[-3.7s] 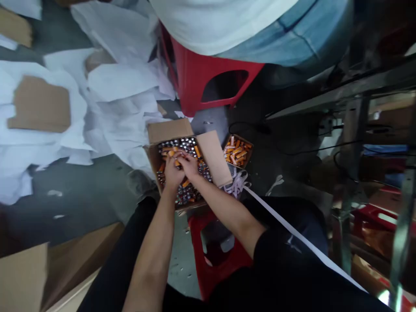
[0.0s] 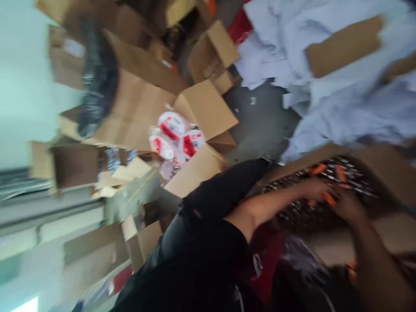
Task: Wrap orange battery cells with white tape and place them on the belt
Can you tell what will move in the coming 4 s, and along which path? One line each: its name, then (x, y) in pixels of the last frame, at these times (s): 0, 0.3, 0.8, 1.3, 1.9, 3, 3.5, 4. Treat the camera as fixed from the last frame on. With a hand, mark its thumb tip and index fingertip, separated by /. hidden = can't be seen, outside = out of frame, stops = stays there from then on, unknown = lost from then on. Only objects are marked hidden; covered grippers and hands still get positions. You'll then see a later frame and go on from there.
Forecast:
small cardboard tray of orange cells: (399, 273) (399, 273) (399, 273) (399, 273) (399, 273) (379, 258) (400, 307) hidden
handful of orange battery cells: (330, 196) (332, 191) (349, 207) (402, 276) (403, 281) hidden hidden hidden
left hand: (320, 193)/(331, 195) (327, 191)/(335, 192) (347, 214)/(353, 211) (389, 279)/(408, 280) (386, 276)/(415, 273) unknown
right hand: (320, 187)/(319, 184) (324, 191)/(327, 180) (346, 209)/(356, 199) (404, 289)/(412, 282) (393, 288)/outside (378, 286)/(380, 287) unknown

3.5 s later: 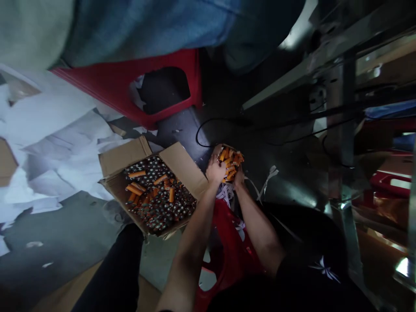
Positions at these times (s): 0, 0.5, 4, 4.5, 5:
small cardboard tray of orange cells: (228, 164) (234, 294) outside stops
left hand: (223, 161)/(220, 154) outside/(187, 288) unknown

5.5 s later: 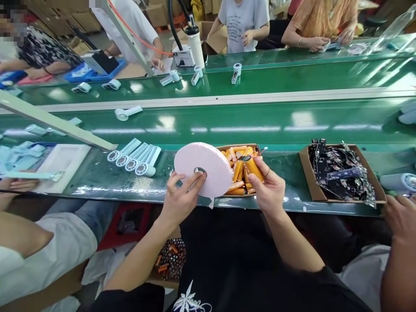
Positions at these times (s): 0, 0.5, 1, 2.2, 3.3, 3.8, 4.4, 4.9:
white tape roll: (203, 171) (199, 167) (205, 186) (175, 186) (175, 186) (165, 192) (186, 190) (162, 188)
orange battery cell: (254, 169) (235, 173) (231, 164) (266, 127) (231, 135) (218, 142) stops
light blue fan housing: (148, 163) (148, 163) (148, 163) (221, 133) (225, 133) (219, 137) stops
left hand: (194, 187)/(206, 175) (194, 183)/(207, 173) (219, 199)/(205, 183) (216, 139)/(219, 138) (226, 126)/(224, 122) (169, 216)/(163, 200) (187, 210)/(179, 199) (184, 207)/(165, 192)
right hand: (244, 176)/(250, 159) (234, 183)/(233, 175) (242, 167)/(246, 158) (261, 129)/(266, 118) (229, 139)/(230, 135) (246, 175)/(242, 170) (200, 220)/(201, 214) (214, 244)/(220, 238)

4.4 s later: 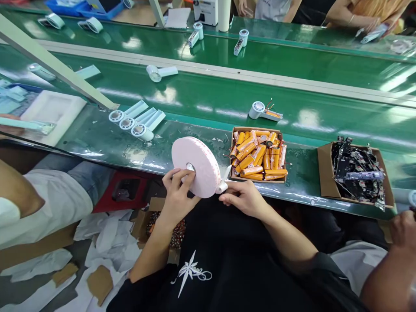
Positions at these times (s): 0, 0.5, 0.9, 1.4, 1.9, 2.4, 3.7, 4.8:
white tape roll: (196, 167) (171, 161) (192, 162) (202, 164) (212, 165) (204, 162) (197, 165) (183, 164)
orange battery cell: hidden hidden (255, 165) (271, 159) (252, 168) (260, 163) (248, 104) (274, 123)
light blue fan housing: (147, 127) (147, 127) (147, 127) (147, 127) (147, 127) (147, 127) (235, 111) (265, 118)
left hand: (199, 187)/(195, 174) (197, 183)/(178, 165) (208, 185)/(194, 164) (213, 184)/(206, 167) (215, 184)/(216, 168) (220, 181)/(217, 167) (236, 113)/(232, 110) (187, 186)/(189, 169)
right hand: (220, 198)/(218, 193) (228, 222)/(232, 218) (255, 165)/(252, 164) (274, 164)/(279, 161) (249, 176)/(253, 163) (244, 168)/(243, 161) (247, 108)/(247, 99) (254, 191)/(250, 183)

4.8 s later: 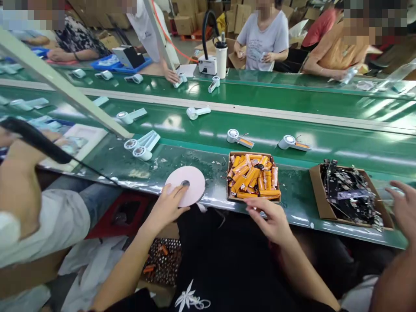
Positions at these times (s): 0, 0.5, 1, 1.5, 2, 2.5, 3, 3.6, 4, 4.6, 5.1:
white tape roll: (185, 185) (191, 179) (206, 185) (198, 180) (208, 181) (211, 186) (187, 177) stops
orange battery cell: hidden hidden hidden (247, 176) (244, 185) (258, 179) (307, 191) (303, 188) (309, 179) (264, 152) (241, 138)
light blue fan housing: (198, 112) (198, 112) (198, 112) (198, 112) (198, 112) (198, 112) (198, 112) (231, 122) (237, 139) stops
left hand: (187, 207)/(190, 190) (192, 195)/(193, 182) (197, 197)/(202, 191) (207, 198)/(201, 182) (200, 199)/(211, 186) (229, 205)/(220, 190) (197, 152)/(196, 146) (225, 131)/(225, 127) (236, 135)/(235, 132) (241, 134)/(238, 132) (245, 132)/(242, 130)
right hand: (249, 210)/(245, 203) (217, 230)/(218, 215) (218, 221)/(220, 220) (228, 188)/(241, 175) (240, 196)/(243, 179) (251, 181)/(263, 173) (304, 192)/(312, 189) (298, 192)/(302, 187) (302, 178)/(307, 172) unknown

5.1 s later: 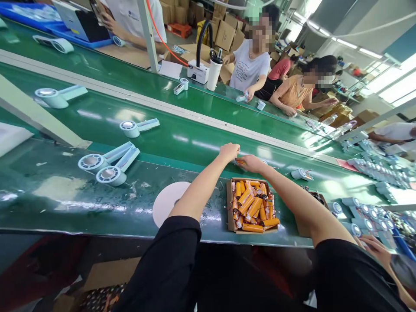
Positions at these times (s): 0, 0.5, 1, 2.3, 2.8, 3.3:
white tape roll: (172, 205) (172, 205) (172, 205) (176, 198) (203, 200) (201, 202)
orange battery cell: (239, 162) (250, 167) hidden (291, 198) stops
light blue fan housing: (235, 160) (244, 166) (243, 160) (284, 192) stops
left hand: (241, 155)/(237, 152) (246, 158)/(242, 154) (232, 165)/(232, 156) (193, 228)/(194, 213) (199, 226)/(214, 212) (195, 228)/(210, 210)
right hand: (239, 166)/(235, 162) (246, 168)/(244, 164) (244, 166)/(244, 165) (237, 225)/(228, 218) (248, 202)/(241, 199) (242, 190)/(236, 183)

